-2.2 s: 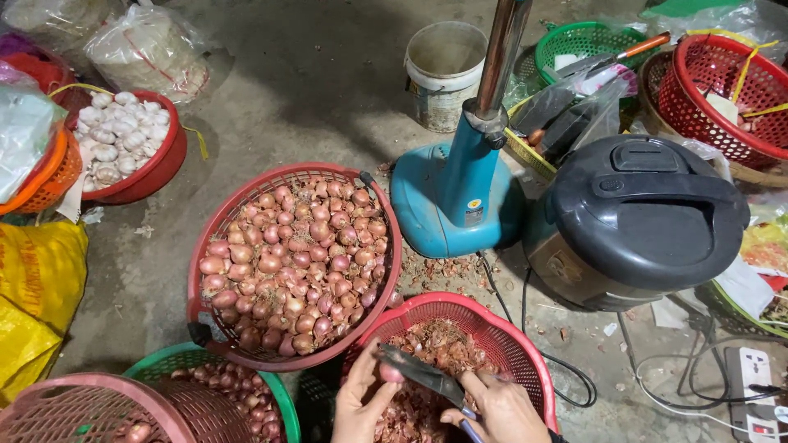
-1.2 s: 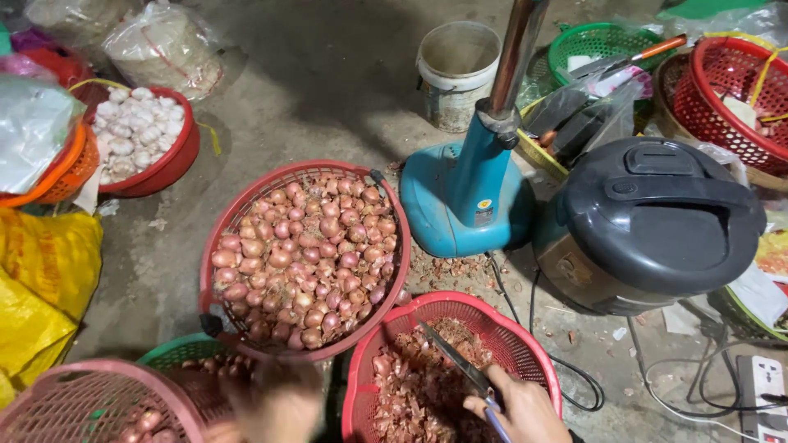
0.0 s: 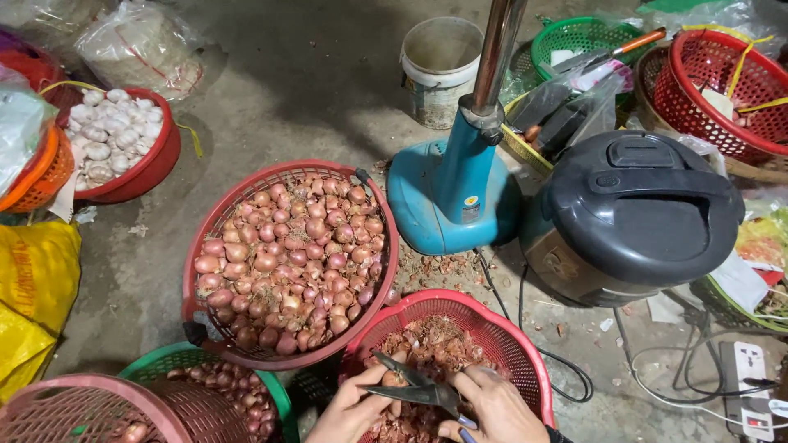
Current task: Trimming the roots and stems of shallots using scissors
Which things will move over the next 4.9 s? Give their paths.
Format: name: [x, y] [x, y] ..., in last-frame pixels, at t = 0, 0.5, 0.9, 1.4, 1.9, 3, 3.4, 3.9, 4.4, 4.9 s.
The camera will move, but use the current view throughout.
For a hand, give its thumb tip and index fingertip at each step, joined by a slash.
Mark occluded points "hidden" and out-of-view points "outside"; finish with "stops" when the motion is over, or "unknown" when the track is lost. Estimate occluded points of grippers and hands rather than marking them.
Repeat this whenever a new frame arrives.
scissors with purple handles: [443, 395] [452, 389] [461, 383] [467, 379] [457, 381] [449, 379] [449, 382] [445, 391] [472, 380] [470, 380]
tan shallot: [393, 380] [399, 383] [369, 367] hidden hidden hidden hidden hidden hidden hidden
round copper-pink shallot: hidden hidden hidden hidden [342, 333] [389, 366] [388, 361] [400, 383] hidden hidden
left hand: [393, 392]/[406, 365] [394, 387]/[407, 368] [347, 372]/[355, 359] [295, 302]/[291, 298] [340, 342]/[340, 326] [401, 379]/[382, 358] [399, 379]/[381, 356] [411, 387]/[411, 380] [288, 336]/[285, 333] [290, 317]/[286, 325]
right hand: [435, 429]/[452, 391] [442, 417]/[473, 404] [451, 410]/[479, 398] [459, 406]/[475, 384] [446, 414]/[466, 384] [439, 414]/[470, 391] [442, 409]/[471, 399] [438, 428]/[460, 389] [458, 403]/[481, 391] [460, 405]/[485, 393]

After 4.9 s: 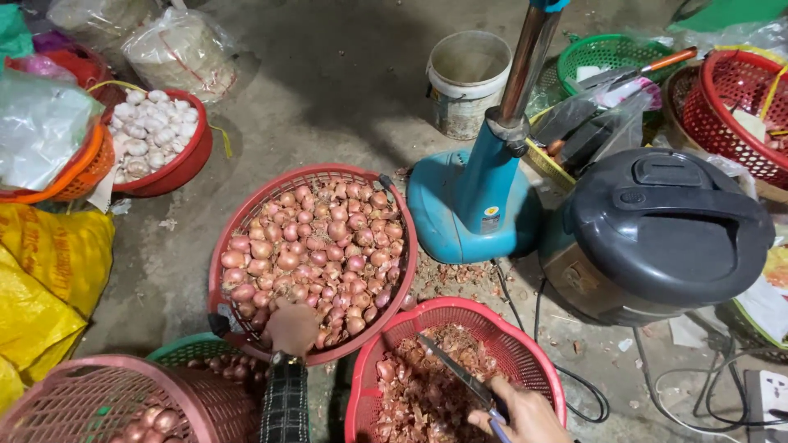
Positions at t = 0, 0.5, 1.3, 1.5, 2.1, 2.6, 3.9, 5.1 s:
scissors with purple handles: [480, 390] [486, 394] [462, 399] [461, 400] [456, 399] [464, 392] [455, 395] [481, 392]
round copper shallot: hidden [349, 323] [393, 370] [397, 372] [408, 392] [402, 387] [408, 400] [160, 410]
left hand: [305, 315]/[300, 323] [342, 305]/[354, 325] [394, 382]/[384, 347] [402, 391]/[394, 359] [410, 406]/[406, 377] [404, 388]/[402, 371] [423, 406]/[422, 393] [170, 409]/[185, 409]
right hand: [469, 414]/[495, 404] [477, 419]/[493, 401] [456, 431]/[467, 390] [454, 431]/[467, 391] [445, 427]/[473, 410] [452, 426]/[478, 398] [445, 430]/[469, 392] [473, 418]/[491, 406]

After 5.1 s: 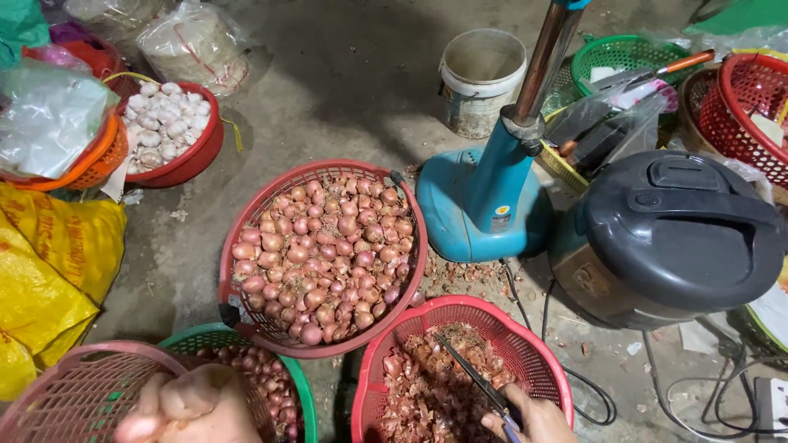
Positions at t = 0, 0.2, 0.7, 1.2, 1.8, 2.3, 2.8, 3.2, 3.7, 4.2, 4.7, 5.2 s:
scissors with purple handles: [492, 394] [494, 396] [489, 391] [477, 397] [471, 400] [475, 400] [483, 399] [474, 402] [485, 393] [472, 392] stops
reddish-brown shallot: hidden hidden [330, 309] [411, 366] [428, 387] [432, 392] [422, 376] [420, 391] [419, 378] [423, 367] stops
left hand: [190, 398]/[204, 399] [246, 357]/[249, 356] [332, 320]/[339, 299] [413, 375]/[413, 343] [438, 403]/[436, 399] [439, 404]/[443, 402] [409, 385]/[415, 366] [415, 388]/[424, 379] [405, 375]/[415, 364] [418, 381]/[417, 353] [424, 378]/[415, 359] [428, 385]/[418, 363]
right hand: [484, 419]/[503, 407] [486, 421]/[506, 411] [478, 416]/[496, 399] [467, 430]/[485, 380] [459, 427]/[493, 409] [467, 427]/[493, 407] [477, 434]/[495, 395] [464, 433]/[493, 406] [474, 426]/[496, 397] [460, 423]/[488, 400] [461, 427]/[488, 399] [464, 417]/[496, 407]

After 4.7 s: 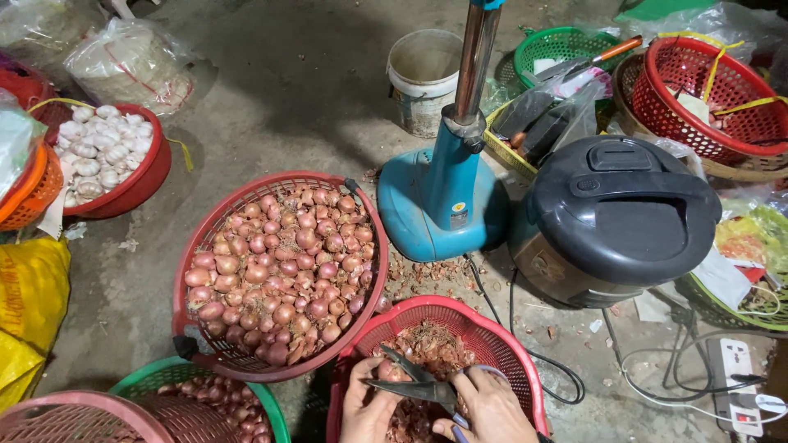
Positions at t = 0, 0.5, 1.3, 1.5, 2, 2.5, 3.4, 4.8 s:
scissors with purple handles: [440, 391] [443, 388] [462, 380] [458, 380] [443, 393] stops
purple-pink shallot: hidden hidden hidden [323, 303] [379, 369] [390, 385] [388, 374] [390, 376]
left hand: [392, 382]/[382, 364] [398, 388]/[387, 367] [306, 308]/[296, 301] [329, 314]/[324, 293] [382, 382]/[384, 354] [392, 389]/[390, 377] [381, 386]/[380, 361] [395, 388]/[382, 367]
right hand: [432, 426]/[457, 394] [433, 416]/[465, 400] [451, 405]/[476, 391] [448, 406]/[478, 397] [432, 426]/[445, 386] [432, 420]/[462, 407] [433, 416]/[461, 395] [432, 418]/[464, 400]

